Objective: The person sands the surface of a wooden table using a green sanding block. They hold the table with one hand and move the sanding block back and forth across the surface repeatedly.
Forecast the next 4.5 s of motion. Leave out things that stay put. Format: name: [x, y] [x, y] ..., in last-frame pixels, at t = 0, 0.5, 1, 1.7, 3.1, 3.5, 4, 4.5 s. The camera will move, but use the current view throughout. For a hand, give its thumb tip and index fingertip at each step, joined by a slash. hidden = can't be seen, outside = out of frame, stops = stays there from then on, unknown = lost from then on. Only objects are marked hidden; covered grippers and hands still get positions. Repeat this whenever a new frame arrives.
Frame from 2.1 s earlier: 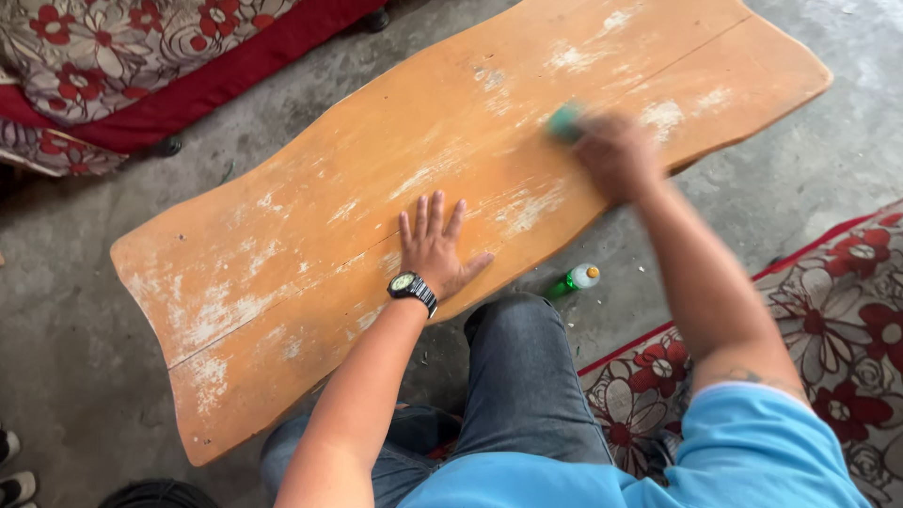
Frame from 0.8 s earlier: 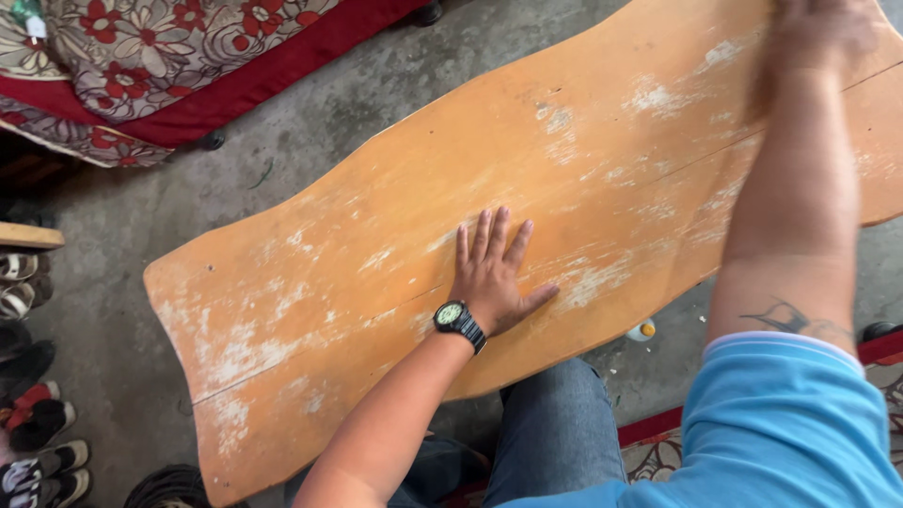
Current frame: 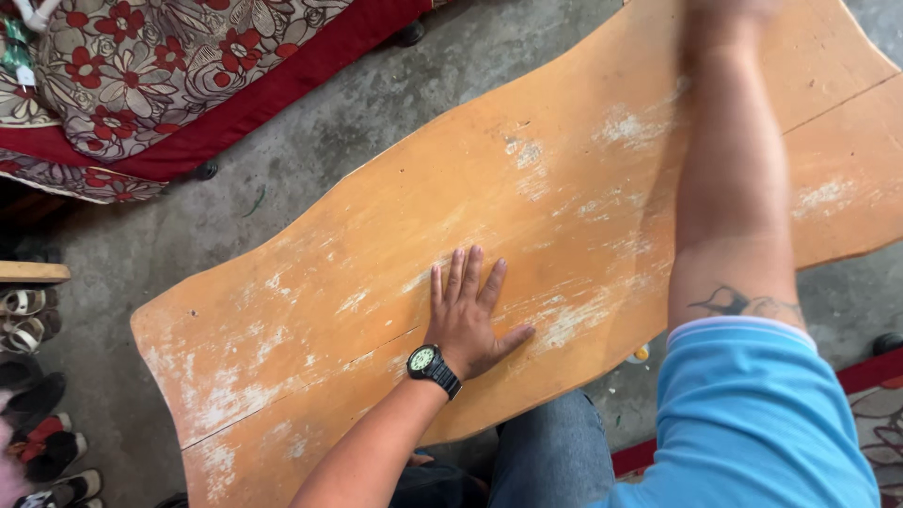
green scrub brush: hidden [896, 69] [605, 255] [565, 258] [457, 257] [376, 394] [379, 362] [383, 350]
left hand: [530, 328]/[498, 258] [525, 335]/[490, 266] [500, 341]/[463, 289] [312, 372]/[257, 363] [301, 380]/[269, 368] [293, 391]/[259, 380] stops

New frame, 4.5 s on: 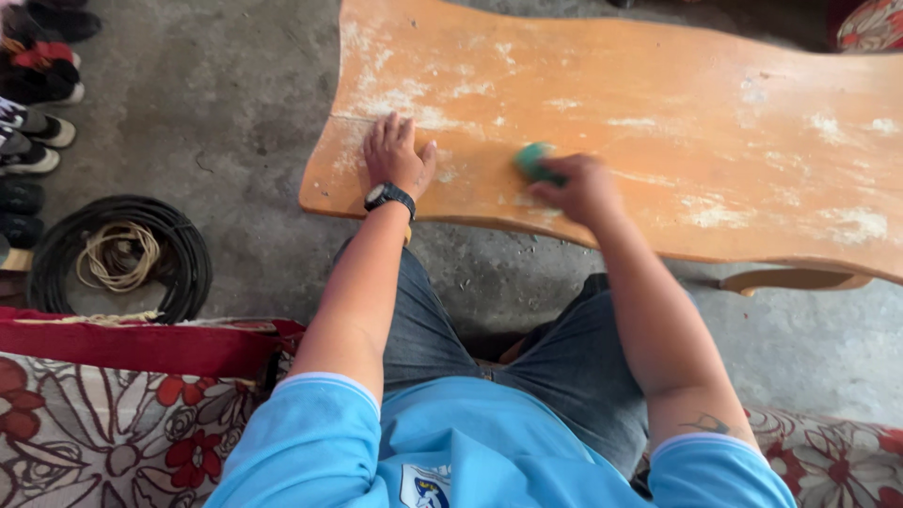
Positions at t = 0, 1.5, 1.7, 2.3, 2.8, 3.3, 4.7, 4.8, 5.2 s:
green scrub brush: [539, 164] [579, 135] [484, 186] [536, 150] [534, 145] [539, 141] [511, 154] [470, 183] [562, 120]
right hand: [533, 191]/[544, 160] [567, 154]/[585, 138] [501, 203]/[500, 179] [538, 174]/[544, 152] [534, 171]/[542, 152] [541, 163]/[546, 142] [516, 181]/[517, 159] [485, 201]/[482, 176] [559, 143]/[567, 125]

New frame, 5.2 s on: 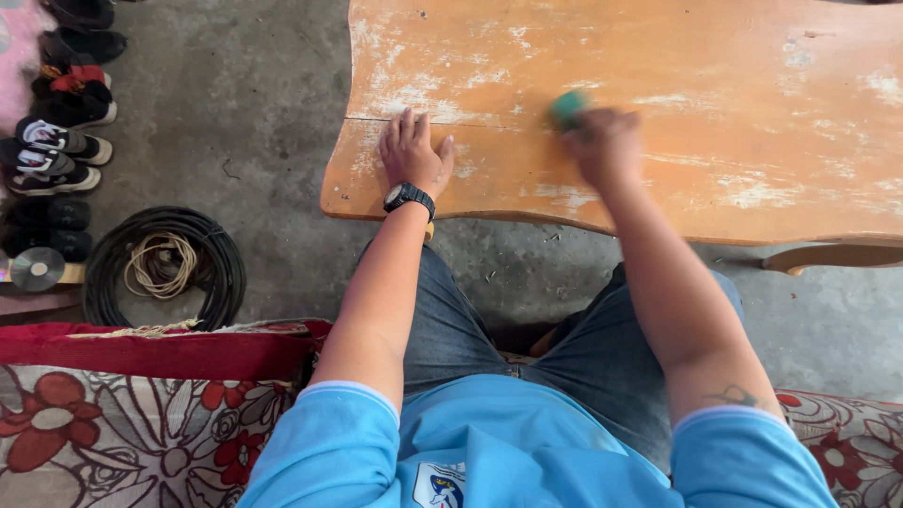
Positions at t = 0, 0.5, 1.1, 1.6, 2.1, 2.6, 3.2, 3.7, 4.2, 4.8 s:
green scrub brush: [571, 111] [626, 70] outside [321, 96] [386, 90] [496, 96] [504, 97] [487, 98] [492, 91] [501, 80]
left hand: [449, 142]/[425, 115] [408, 164]/[380, 125] [379, 156]/[341, 120] [351, 146]/[299, 112] [336, 149]/[299, 118] [362, 158]/[338, 130] [362, 160]/[335, 131] [348, 156]/[329, 135] [329, 145]/[325, 139] [320, 140]/[321, 146]
right hand: [570, 135]/[577, 116] [620, 92]/[633, 76] [523, 17]/[539, 2] [334, 118]/[329, 98] [400, 108]/[399, 94] [494, 127]/[494, 104] [502, 130]/[507, 97] [481, 126]/[489, 94] [487, 118]/[495, 86] [490, 112]/[494, 85]

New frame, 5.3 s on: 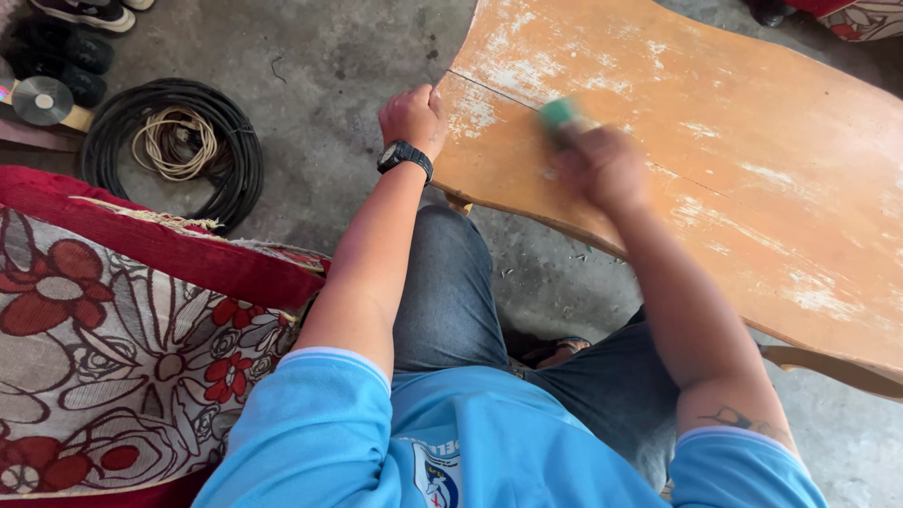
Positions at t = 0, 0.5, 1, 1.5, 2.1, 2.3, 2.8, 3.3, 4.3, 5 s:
green scrub brush: [563, 121] [533, 151] [613, 122] [530, 151] [653, 103] [493, 168] [601, 114] [616, 86] [489, 60] [508, 55]
left hand: [435, 93]/[431, 103] [440, 90]/[435, 99] [439, 96]/[436, 97] [441, 95]/[437, 94] [443, 95]/[439, 94] [441, 96]/[437, 93] [443, 96]/[438, 97] [427, 80]/[426, 75] stops
right hand: [567, 156]/[565, 131] [541, 190]/[538, 157] [644, 115]/[617, 119] [535, 186]/[545, 155] [641, 133]/[660, 114] [511, 198]/[514, 166] [596, 148]/[605, 124] [596, 113]/[612, 87] [494, 96]/[496, 64] [510, 89]/[512, 62]

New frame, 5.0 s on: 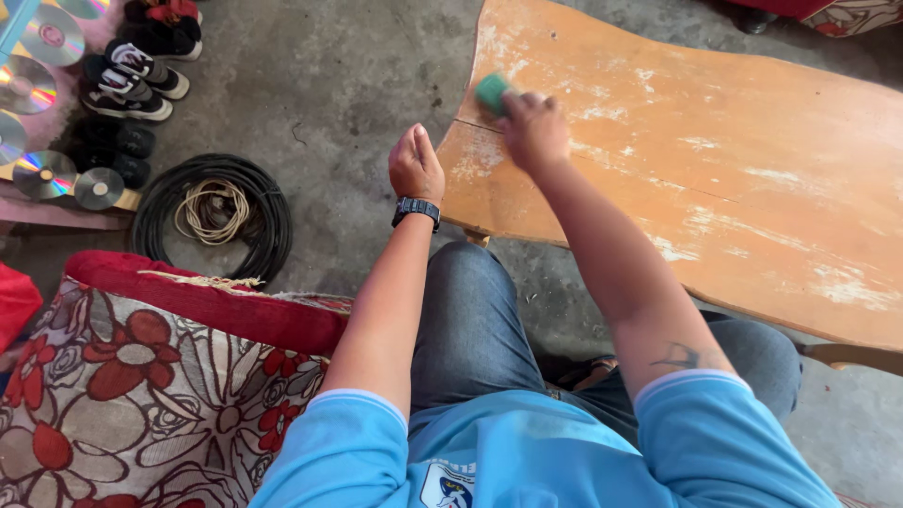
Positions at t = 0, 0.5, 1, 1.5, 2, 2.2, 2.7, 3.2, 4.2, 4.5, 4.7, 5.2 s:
green scrub brush: [495, 96] [553, 93] [496, 88] [502, 20] [472, 55] [468, 141] [577, 142] [671, 146] [683, 146] [551, 201] [665, 132] [622, 138]
left hand: [420, 130]/[419, 127] [446, 134]/[430, 123] [465, 147]/[440, 121] [467, 126]/[444, 159] [456, 131]/[445, 146] [427, 125]/[428, 133] [424, 121]/[425, 118] [439, 125]/[435, 119] [531, 180]/[520, 131] [503, 156]/[487, 114] [496, 155]/[485, 116] [480, 152]/[483, 123]
right hand: [500, 125]/[500, 101] [551, 126]/[550, 104] [510, 118]/[507, 87] [513, 47]/[512, 17] [493, 83]/[486, 55] [489, 171]/[476, 138] [579, 172]/[587, 149] [668, 179]/[683, 152] [661, 179]/[690, 148] [563, 235]/[563, 196] [640, 163]/[670, 135] [608, 175]/[629, 144]

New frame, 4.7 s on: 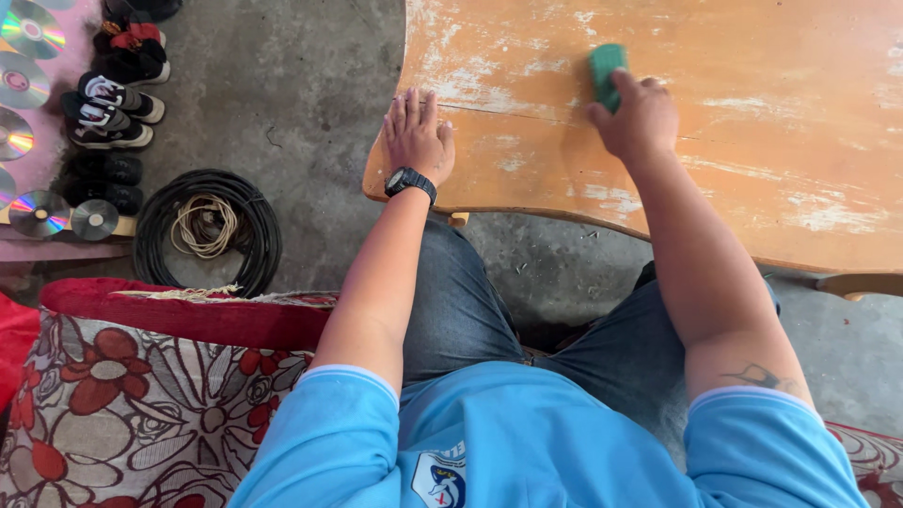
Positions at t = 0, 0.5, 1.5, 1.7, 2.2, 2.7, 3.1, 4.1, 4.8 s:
green scrub brush: [608, 75] [566, 89] [495, 162] [631, 74] [569, 89] [504, 148] [622, 73] outside [526, 98]
right hand: [588, 111]/[614, 77] [558, 128]/[575, 93] [514, 193]/[508, 159] [603, 111]/[624, 78] [564, 126]/[575, 85] [526, 178]/[515, 147] [621, 114]/[631, 88] [523, 7]/outside [556, 124]/[544, 100]

